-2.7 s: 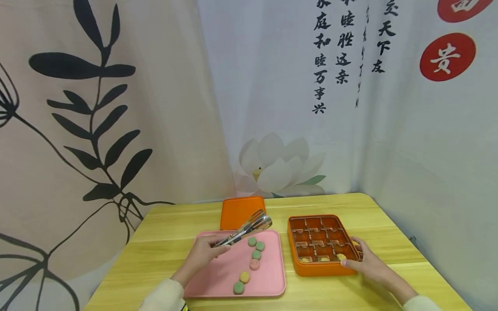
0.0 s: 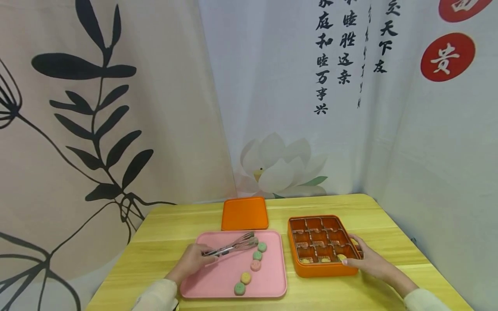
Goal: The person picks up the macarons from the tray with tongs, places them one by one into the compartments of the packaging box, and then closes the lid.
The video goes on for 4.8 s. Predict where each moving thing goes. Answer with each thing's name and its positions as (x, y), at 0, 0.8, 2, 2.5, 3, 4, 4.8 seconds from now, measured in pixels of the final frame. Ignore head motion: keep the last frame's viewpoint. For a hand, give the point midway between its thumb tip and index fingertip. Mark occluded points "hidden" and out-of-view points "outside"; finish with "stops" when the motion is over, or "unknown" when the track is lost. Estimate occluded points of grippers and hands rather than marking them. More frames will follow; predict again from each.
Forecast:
metal tongs: (231, 246) (230, 242) (251, 233) (277, 234) (282, 236) (252, 238) (233, 246)
green macaron: (253, 241) (250, 235) (270, 223) (296, 227) (302, 246) stops
left hand: (214, 257) (212, 254) (233, 243) (257, 245) (262, 247) (234, 250) (215, 254)

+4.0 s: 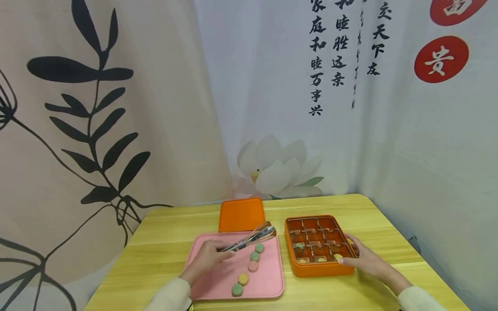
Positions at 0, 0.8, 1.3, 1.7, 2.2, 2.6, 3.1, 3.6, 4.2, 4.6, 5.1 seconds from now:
metal tongs: (249, 239) (230, 248) (231, 248) (234, 248) (233, 249) (234, 248) (234, 246) (235, 243) (257, 233) (283, 232) (294, 233)
green macaron: (259, 248) (259, 248) (259, 248) (259, 248) (257, 245) (257, 244) (254, 239) (256, 233) (275, 224) (302, 224) (315, 245)
left hand: (231, 251) (212, 256) (215, 256) (218, 257) (215, 258) (217, 259) (216, 257) (218, 254) (239, 243) (264, 242) (274, 244)

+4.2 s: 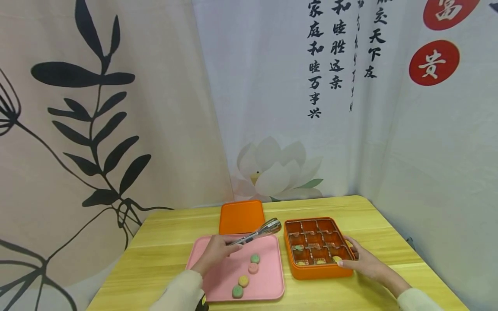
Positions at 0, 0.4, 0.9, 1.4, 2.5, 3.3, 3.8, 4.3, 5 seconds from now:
metal tongs: (257, 234) (283, 233) (293, 235) (267, 230) (226, 250) (229, 254) (231, 257) (233, 255) (231, 252)
green macaron: (275, 225) (301, 225) (315, 247) stops
green macaron: (255, 258) (255, 258) (255, 258) (255, 258) (255, 258) (255, 258) (255, 258) (255, 249) (252, 244)
left hand: (238, 245) (264, 243) (273, 245) (249, 242) (207, 258) (211, 264) stops

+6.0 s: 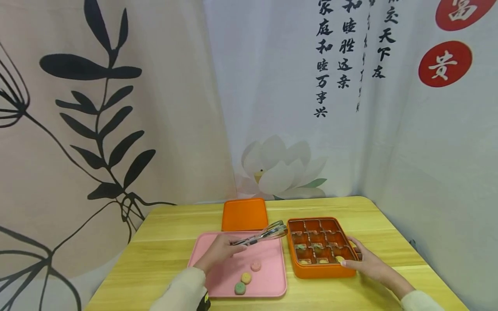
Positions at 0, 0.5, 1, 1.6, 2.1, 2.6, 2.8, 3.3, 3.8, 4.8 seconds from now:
metal tongs: (261, 236) (290, 233) (310, 231) (310, 229) (293, 226) (266, 228) (258, 231) (240, 244) (231, 254) (230, 262)
green macaron: (281, 229) (309, 228) (330, 226) (332, 244) stops
left hand: (243, 247) (271, 243) (290, 242) (292, 240) (275, 236) (248, 241) (240, 241) (223, 253) (211, 265) (211, 272)

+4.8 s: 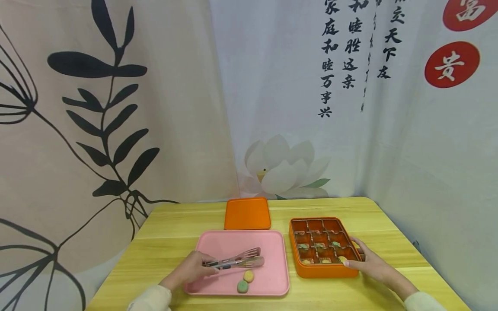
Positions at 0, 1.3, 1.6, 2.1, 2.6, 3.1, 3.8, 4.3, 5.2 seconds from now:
metal tongs: (233, 261) (241, 247) (245, 245) (239, 260) (240, 257) (246, 246) (275, 224) (281, 223) (249, 231)
pink macaron: (258, 262) (263, 253) (264, 262) (264, 262) (265, 255) (269, 239) (294, 216) (299, 232) (299, 232)
left hand: (215, 270) (223, 255) (227, 253) (220, 269) (222, 266) (228, 254) (257, 234) (265, 234) (233, 238)

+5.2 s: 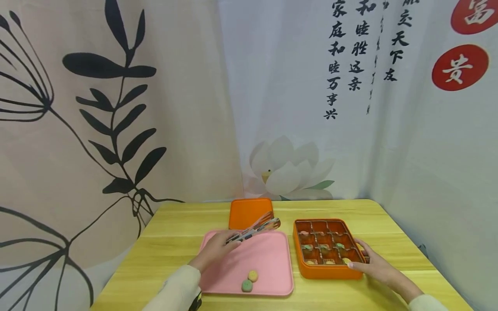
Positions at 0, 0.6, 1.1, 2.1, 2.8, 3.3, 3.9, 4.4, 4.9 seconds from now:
metal tongs: (254, 231) (239, 248) (224, 261) (226, 270) (225, 265) (227, 263) (234, 255) (250, 243) (269, 228)
yellow macaron: (253, 276) (253, 276) (253, 276) (253, 267) (251, 261) (252, 256) (258, 247) (272, 237) (289, 220)
left hand: (238, 238) (220, 255) (206, 267) (208, 276) (208, 274) (209, 272) (218, 263) (232, 251) (252, 238)

